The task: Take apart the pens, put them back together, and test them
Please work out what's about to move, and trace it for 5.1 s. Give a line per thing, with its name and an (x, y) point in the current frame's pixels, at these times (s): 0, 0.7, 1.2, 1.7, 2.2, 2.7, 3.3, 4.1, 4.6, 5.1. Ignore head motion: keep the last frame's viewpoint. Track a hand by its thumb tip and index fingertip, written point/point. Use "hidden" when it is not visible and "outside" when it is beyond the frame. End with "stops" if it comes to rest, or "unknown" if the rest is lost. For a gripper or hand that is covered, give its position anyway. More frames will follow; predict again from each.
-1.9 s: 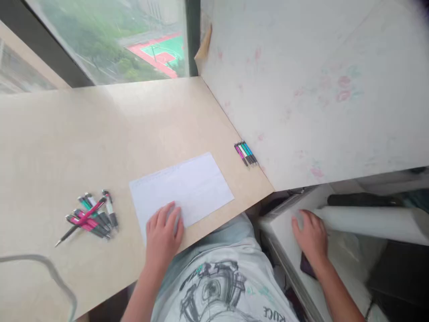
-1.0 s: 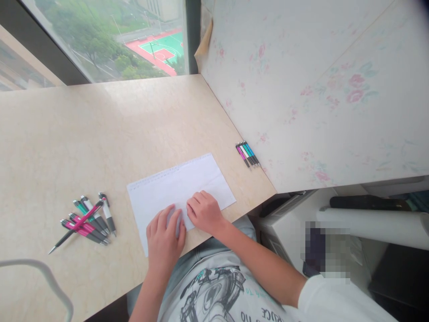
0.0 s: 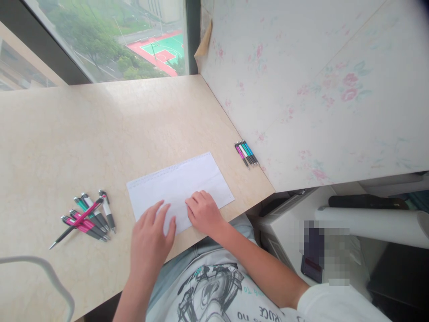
pink pen barrel: (86, 214) (85, 215) (84, 217) (133, 214) (180, 203) (182, 205) (182, 205) (181, 204) (187, 202) (191, 204)
black pen grip with tip: (62, 236) hidden hidden (161, 209) (193, 199) (199, 197) (199, 197) (196, 198) (202, 193) (204, 195)
left hand: (172, 220)/(172, 205) (89, 223)/(71, 217) (81, 225)/(81, 219) (151, 214)/(146, 209) (176, 209)/(174, 203) (169, 210)/(168, 202) (171, 211)/(168, 203) (168, 211)/(167, 207) (182, 208)/(181, 200) (183, 209)/(184, 207)
right hand: (189, 207)/(188, 208) (198, 208)/(192, 209) (202, 207)/(196, 208) (200, 205)/(196, 199) (198, 197)/(196, 195) (212, 192)/(208, 190) (213, 191)/(207, 190) (199, 198)/(197, 199) (206, 183)/(197, 191) (209, 187)/(198, 198)

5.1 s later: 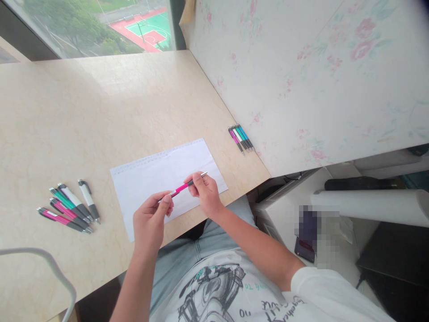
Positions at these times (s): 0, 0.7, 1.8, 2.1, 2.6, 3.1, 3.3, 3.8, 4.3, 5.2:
pink pen barrel: (176, 191) (174, 193) (157, 195) (159, 194) (159, 196) (160, 197) (162, 197) (162, 199) (163, 199) (158, 202)
black pen grip with tip: (192, 182) (194, 179) (178, 185) (181, 185) (180, 187) (182, 189) (183, 188) (185, 189) (184, 188) (180, 191)
left hand: (170, 197)/(171, 195) (174, 199)/(171, 194) (150, 194)/(160, 192) (153, 193)/(162, 192) (151, 194)/(162, 193) (158, 194)/(162, 194) (161, 196)/(164, 194) (168, 199)/(168, 193) (170, 199)/(169, 193) (166, 201)/(169, 197)
right hand: (196, 173)/(186, 185) (200, 168)/(189, 179) (184, 180)/(182, 181) (183, 187)/(181, 177) (184, 181)/(189, 191) (185, 180)/(190, 190) (186, 182)/(191, 189) (187, 181)/(191, 188) (188, 182)/(192, 184) (188, 186)/(188, 181)

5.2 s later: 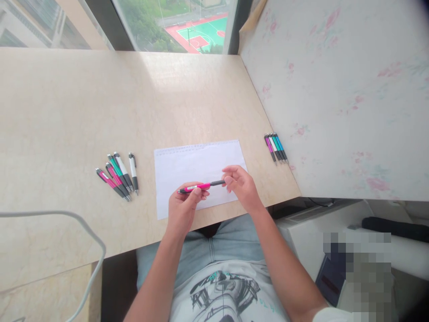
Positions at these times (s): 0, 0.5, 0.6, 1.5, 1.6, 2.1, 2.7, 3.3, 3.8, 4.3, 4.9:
pink pen barrel: (197, 187) (194, 187) (191, 187) (181, 187) (181, 186) (180, 188) (183, 187) (184, 187) (173, 185) (178, 187) (169, 187)
black pen grip with tip: (217, 182) (214, 183) (216, 181) (229, 166) (225, 168) (223, 161) (226, 157) stops
thin ink refill: hidden hidden hidden (203, 180) (202, 179) (203, 180) (205, 180) (207, 184) (197, 178) (204, 181) (220, 177)
left hand: (201, 188)/(202, 185) (196, 186)/(200, 184) (194, 185)/(198, 184) (182, 185)/(188, 184) (181, 185)/(186, 184) (182, 186)/(187, 185) (185, 187)/(189, 184) (188, 187)/(189, 184) (175, 184)/(175, 181) (182, 186)/(184, 183) (173, 186)/(174, 183)
right hand: (224, 179)/(223, 174) (222, 182)/(221, 183) (223, 183)/(222, 182) (237, 171)/(236, 168) (232, 171)/(229, 168) (227, 166)/(225, 164) (230, 162)/(229, 158) (213, 185)/(212, 189) (227, 172)/(225, 173) (221, 172)/(218, 169) (230, 182)/(228, 185)

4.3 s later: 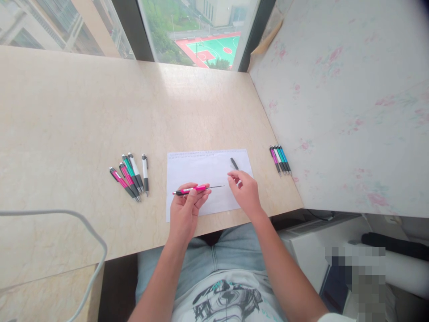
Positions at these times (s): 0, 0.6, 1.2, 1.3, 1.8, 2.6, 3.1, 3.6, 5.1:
pink pen barrel: (191, 190) (182, 189) (192, 192) (194, 192) (200, 194) (196, 195) (205, 190) (212, 169) (211, 170)
thin ink refill: (216, 186) (230, 184) (228, 168) stops
small white pen part: hidden hidden hidden hidden (214, 194) (218, 170) stops
left hand: (195, 189)/(196, 186) (186, 188)/(186, 186) (196, 190)/(196, 188) (198, 192)/(199, 189) (206, 195)/(207, 192) (200, 194)/(202, 192) (205, 195)/(199, 187) (200, 198)/(198, 191) (202, 202)/(204, 201)
right hand: (231, 178)/(227, 176) (239, 188)/(236, 191) (232, 183)/(227, 181) (226, 189)/(221, 187) (219, 194)/(214, 192) (226, 182)/(220, 178) (214, 197)/(212, 196) (216, 179)/(217, 179) (249, 187)/(247, 196)

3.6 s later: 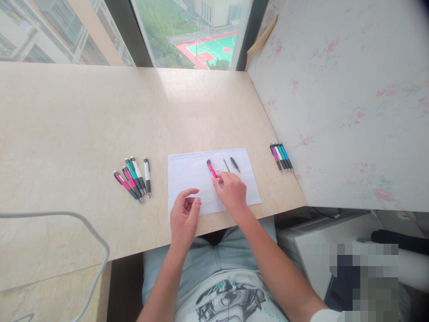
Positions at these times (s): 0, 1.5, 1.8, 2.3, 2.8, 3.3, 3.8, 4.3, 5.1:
pink pen barrel: (212, 169) (210, 171) (210, 171) (210, 171) (200, 192) (202, 196) (203, 195) (207, 196) (209, 196)
small white pen part: (218, 170) (218, 170) (218, 170) (218, 170) (218, 170) (218, 170) (219, 172) (224, 192) (223, 194)
left hand: (199, 199)/(198, 192) (203, 202)/(204, 201) (202, 202)/(205, 201) (200, 208)/(204, 204) (202, 204)/(202, 194) (198, 196)/(204, 195) (201, 197)/(203, 194) (207, 198)/(208, 196) (211, 197)/(212, 195)
right hand: (216, 179)/(217, 179) (249, 186)/(248, 195) (250, 185)/(249, 194) (216, 180)/(220, 176) (213, 197)/(211, 196) (225, 179)/(221, 174) (222, 173)/(219, 176) (228, 188)/(228, 189) (227, 197)/(222, 196)

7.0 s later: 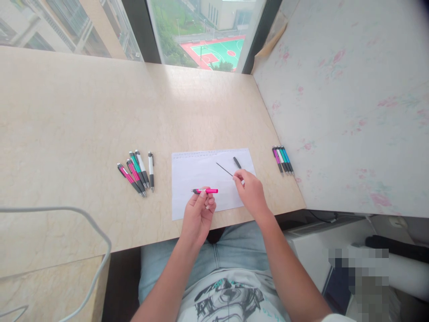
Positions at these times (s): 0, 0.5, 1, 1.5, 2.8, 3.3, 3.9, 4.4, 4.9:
thin ink refill: (225, 170) (237, 190) (231, 190) (229, 194) (224, 188) (226, 187) (229, 191) (222, 186) (221, 186)
right hand: (235, 178)/(232, 180) (253, 188)/(249, 187) (242, 192)/(239, 191) (237, 191)/(239, 200) (236, 169)/(233, 171) (246, 187)/(243, 186) (237, 191)/(235, 192) (244, 175)/(244, 170) (246, 171)/(244, 169)

